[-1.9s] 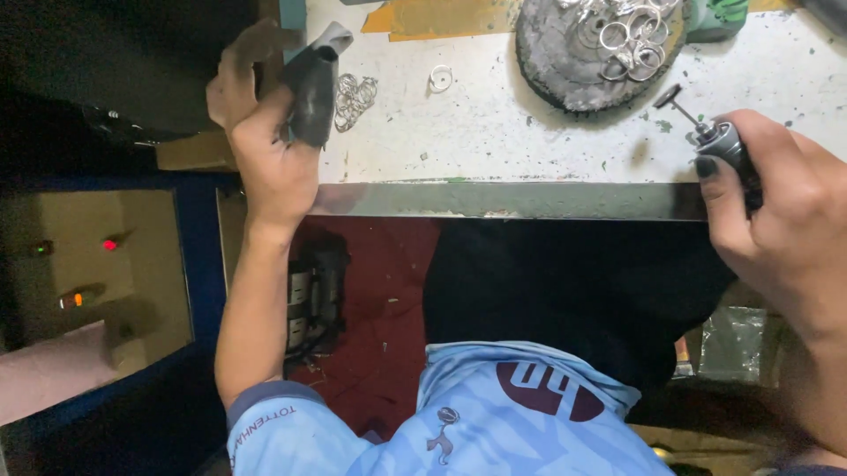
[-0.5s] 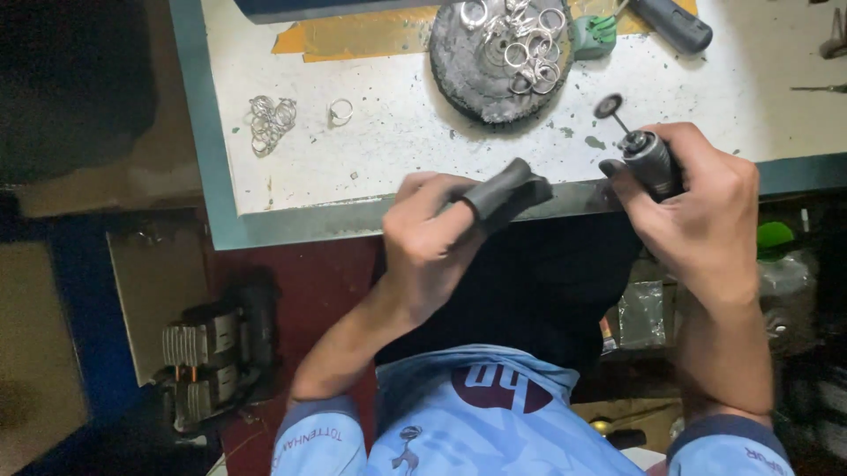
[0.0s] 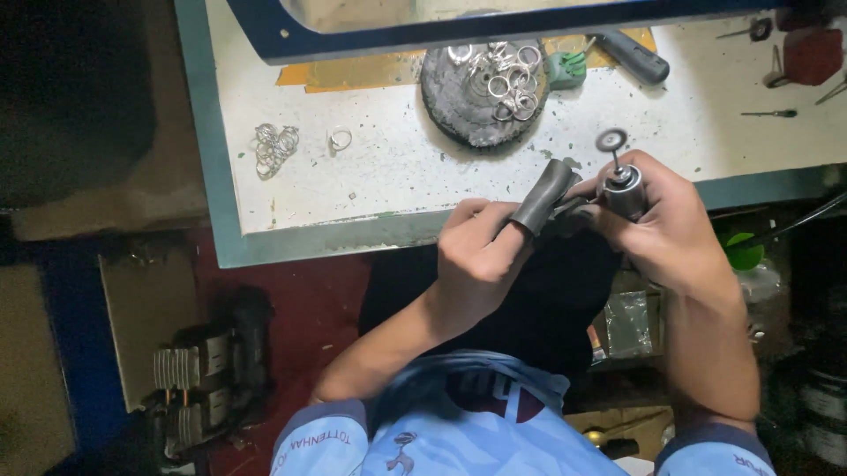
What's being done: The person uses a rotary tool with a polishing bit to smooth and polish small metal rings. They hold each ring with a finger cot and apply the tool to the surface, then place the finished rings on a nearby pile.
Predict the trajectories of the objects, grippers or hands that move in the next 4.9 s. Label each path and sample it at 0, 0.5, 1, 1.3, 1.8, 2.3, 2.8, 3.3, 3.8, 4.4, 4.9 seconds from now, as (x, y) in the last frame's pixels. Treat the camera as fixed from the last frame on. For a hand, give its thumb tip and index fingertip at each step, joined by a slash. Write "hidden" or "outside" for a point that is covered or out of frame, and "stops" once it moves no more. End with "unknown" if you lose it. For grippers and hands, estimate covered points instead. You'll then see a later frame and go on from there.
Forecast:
handheld rotary polishing tool: (625, 189) (606, 197) (577, 194) (555, 204) (555, 206) (576, 196) (579, 190) (587, 127) (567, 113) (581, 100) (561, 114)
left hand: (530, 222)/(529, 215) (540, 223)/(520, 194) (522, 201)/(516, 136) (489, 217)/(465, 164) (502, 226)/(478, 172) (513, 224)/(493, 189) (471, 200)/(452, 136) (447, 183)/(455, 156) (447, 177)/(445, 142) (444, 170)/(424, 130) (455, 145)/(423, 139)
right hand: (581, 212)/(581, 193) (555, 226)/(558, 197) (527, 219)/(531, 178) (511, 231)/(518, 203) (512, 233)/(519, 207) (528, 216)/(534, 185) (537, 214)/(542, 175) (557, 121)/(569, 91) (539, 121)/(566, 93) (547, 94)/(572, 89) (533, 115)/(548, 76)

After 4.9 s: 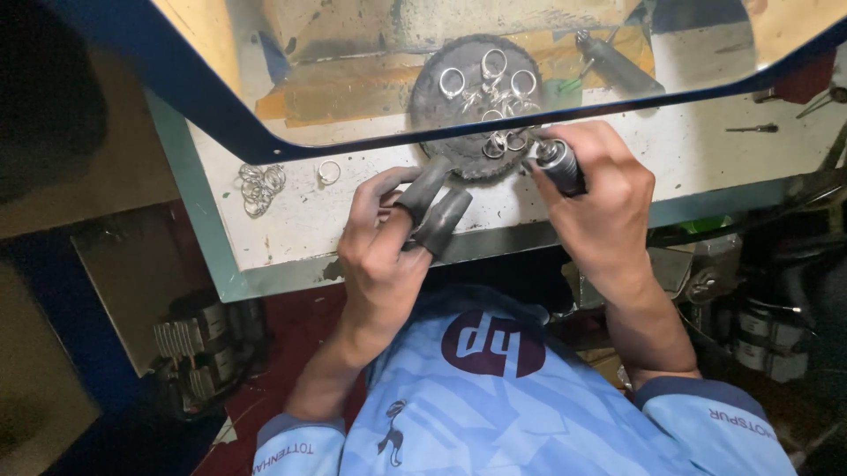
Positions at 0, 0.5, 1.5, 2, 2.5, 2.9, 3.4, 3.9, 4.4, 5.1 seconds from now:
handheld rotary polishing tool: (559, 164) (531, 156) (521, 164) (503, 176) (616, 154) (600, 145) (596, 143) (604, 144) (529, 196) (519, 191)
small silver ring: (495, 145) (495, 145) (485, 165) hidden hidden hidden hidden hidden hidden hidden
left hand: (454, 206)/(421, 199) (430, 217)/(426, 216) (465, 200)/(441, 200) (452, 188)/(451, 172) (455, 189)/(447, 184) (455, 186)/(453, 175) (483, 185)/(458, 175) (480, 183)/(452, 176) (458, 163)/(446, 178) (471, 158)/(452, 178)
right hand: (530, 157)/(547, 128) (513, 145)/(534, 107) (496, 165)/(533, 97) (492, 177)/(542, 121) (607, 151)/(625, 137) (591, 147)/(605, 137) (587, 150)/(606, 138) (599, 145)/(611, 133) (523, 205)/(536, 181) (520, 202)/(529, 171)

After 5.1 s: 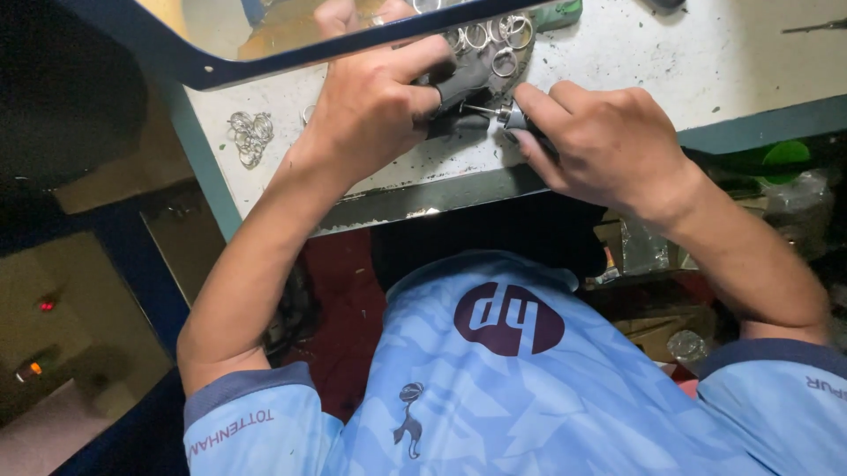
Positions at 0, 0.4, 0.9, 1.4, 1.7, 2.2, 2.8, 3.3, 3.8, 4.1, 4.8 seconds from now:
left hand: (457, 82)/(437, 106) (444, 82)/(432, 109) (454, 86)/(427, 107) (452, 87)/(421, 105) (427, 90)/(417, 105) (444, 100)/(422, 104) (426, 106)/(421, 104) (418, 102)/(409, 107) (445, 102)/(406, 109) (433, 98)/(401, 110) (429, 96)/(401, 109)

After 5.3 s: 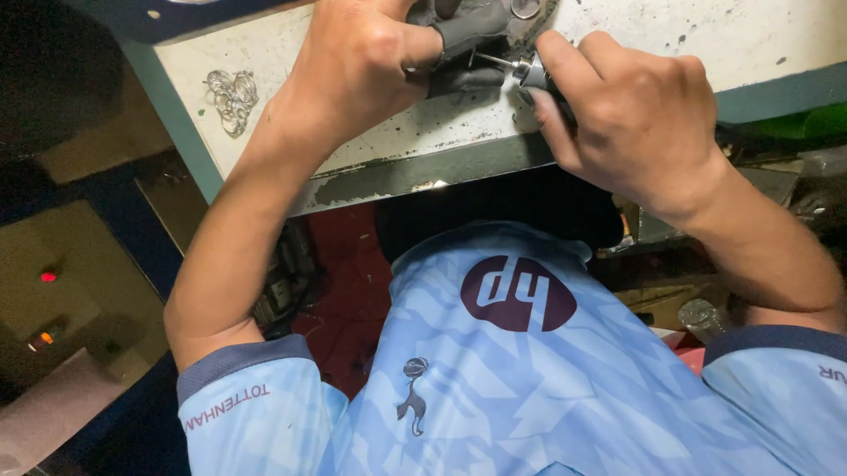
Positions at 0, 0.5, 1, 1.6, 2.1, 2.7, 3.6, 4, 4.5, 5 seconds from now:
handheld rotary polishing tool: (535, 71) (534, 75) (538, 73) (535, 74) (537, 74) (537, 75) (535, 74) (537, 70) (548, 80) (603, 76)
left hand: (448, 41)/(411, 65) (402, 49)/(400, 67) (418, 47)/(409, 67) (435, 50)/(413, 64) (435, 43)/(408, 67) (421, 49)/(411, 69) (405, 50)/(400, 68) (413, 52)/(408, 65) (421, 45)/(407, 63) (457, 30)/(435, 66)
right hand: (534, 88)/(552, 43) (539, 88)/(552, 50) (537, 87)/(551, 43) (539, 89)/(554, 51) (540, 86)/(553, 43) (540, 89)/(553, 44) (539, 85)/(555, 44) (537, 83)/(554, 36) (541, 90)/(562, 47) (591, 81)/(606, 42)

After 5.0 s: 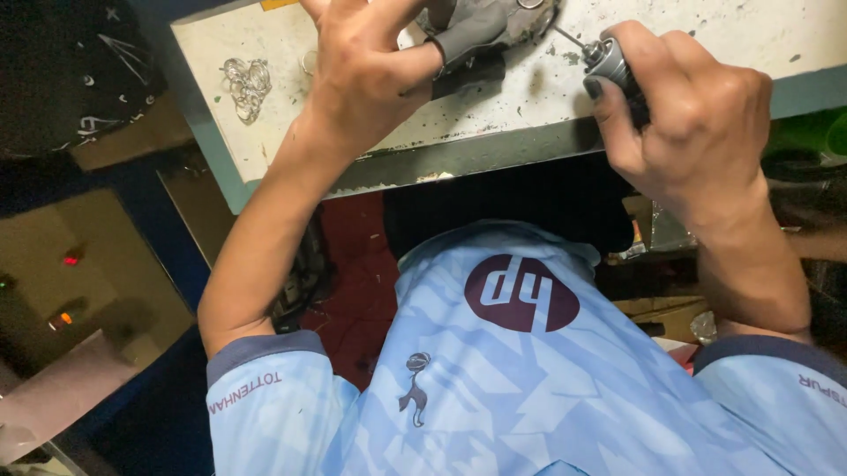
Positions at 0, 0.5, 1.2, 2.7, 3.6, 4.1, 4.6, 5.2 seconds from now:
handheld rotary polishing tool: (611, 69) (612, 69) (617, 67) (619, 66) (638, 23) outside outside outside
small silver ring: hidden (391, 88) (372, 84) (306, 83) stops
small silver ring: (531, 3) (531, 3) (531, 3) (531, 3) (531, 3) (531, 3) (531, 3) outside
left hand: (466, 19)/(443, 55) (333, 103)/(332, 111) (406, 97)/(322, 122) (402, 128)/(331, 104) (388, 136)/(387, 137) (408, 179)/(428, 142) (419, 176)/(433, 150) (406, 126)/(415, 122)
right hand: (600, 74)/(616, 34) (593, 76)/(617, 40) (608, 73)/(620, 30) (606, 76)/(622, 34) (607, 36)/outside outside outside outside

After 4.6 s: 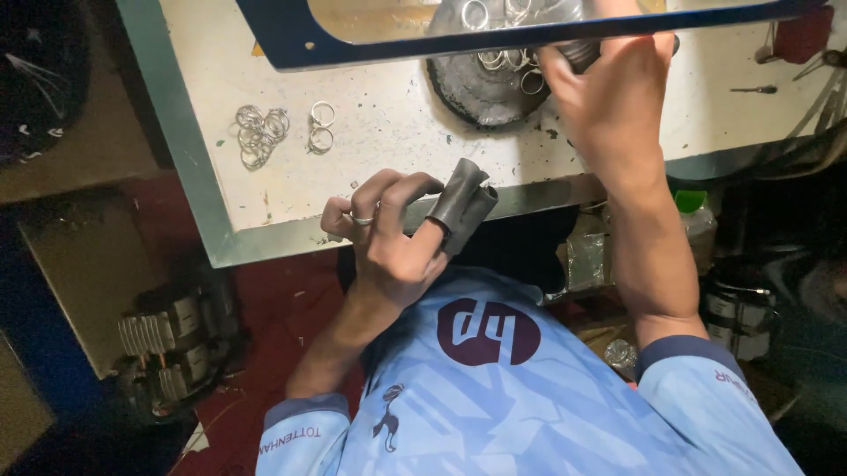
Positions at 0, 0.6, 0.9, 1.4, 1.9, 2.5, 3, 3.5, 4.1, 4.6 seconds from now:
handheld rotary polishing tool: (577, 50) (579, 64) (538, 97) (526, 116) (530, 115) (634, 113) (606, 102) (609, 100) (609, 99) (594, 136)
small silver ring: (532, 82) (515, 83) (485, 111) hidden hidden hidden hidden hidden hidden hidden
left hand: (426, 224)/(446, 201) (430, 179)/(440, 176) (472, 139)/(447, 156) (446, 149)/(453, 146) (453, 153)/(455, 137) (456, 146)/(457, 134) (458, 144)/(451, 131) (461, 142)/(453, 131) (459, 150)/(450, 134) (436, 145)/(442, 133)
right hand: (544, 40)/outside (524, 76)/(542, 49) (494, 104)/(545, 53) (496, 117)/(554, 40) (509, 120)/(568, 40) (631, 117)/(640, 97) (601, 106)/(616, 78) (606, 105)/(618, 83) (605, 101)/(618, 79) (584, 137)/(598, 118)

